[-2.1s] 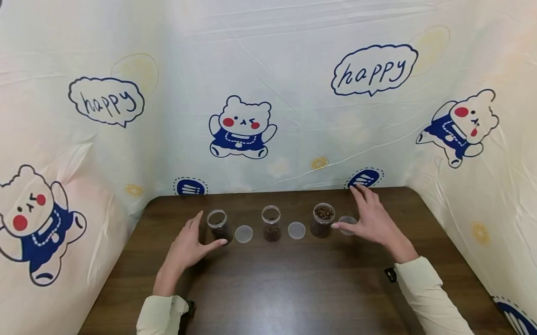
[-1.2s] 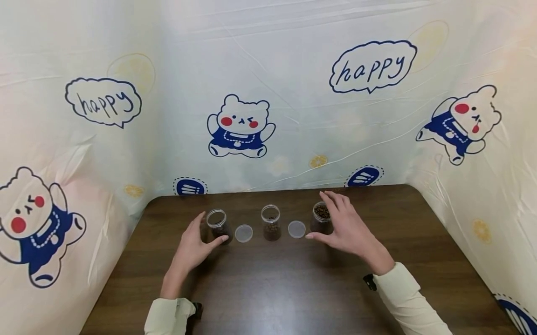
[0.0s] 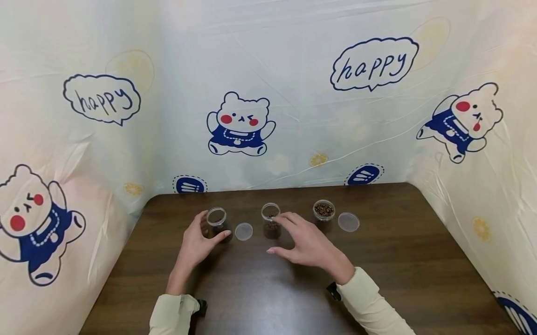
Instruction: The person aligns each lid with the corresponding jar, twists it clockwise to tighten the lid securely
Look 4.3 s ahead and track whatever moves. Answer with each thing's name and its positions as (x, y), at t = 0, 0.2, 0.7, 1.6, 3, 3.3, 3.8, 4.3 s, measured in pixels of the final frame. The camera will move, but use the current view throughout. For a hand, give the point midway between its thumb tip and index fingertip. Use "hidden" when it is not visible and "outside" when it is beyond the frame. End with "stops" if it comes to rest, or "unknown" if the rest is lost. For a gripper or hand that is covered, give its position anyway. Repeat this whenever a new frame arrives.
right hand: (263, 235) (255, 239) (240, 243) (230, 237) stops

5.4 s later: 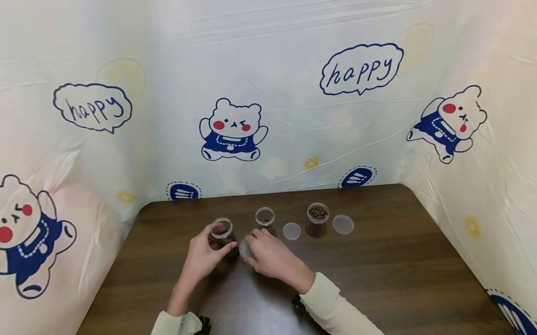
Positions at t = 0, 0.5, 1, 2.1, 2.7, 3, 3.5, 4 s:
clear plastic jar with dark contents: (223, 236) (232, 240) (248, 243) (265, 253) stops
round translucent plastic lid: (246, 248) (262, 250) (280, 250) (293, 260) (294, 260) (294, 259) (294, 258) (295, 253)
left hand: (221, 236) (230, 240) (246, 242) (264, 251) stops
right hand: (237, 250) (253, 252) (270, 252) (285, 261) (285, 261) (285, 260) (287, 263) (286, 256)

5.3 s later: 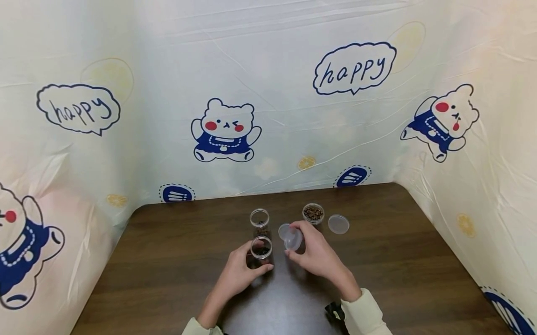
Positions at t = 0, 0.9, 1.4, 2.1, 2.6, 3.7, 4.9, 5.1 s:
round translucent plastic lid: (293, 239) (279, 242) (268, 245) (261, 245) stops
right hand: (280, 241) (263, 243) (256, 247) (249, 247) stops

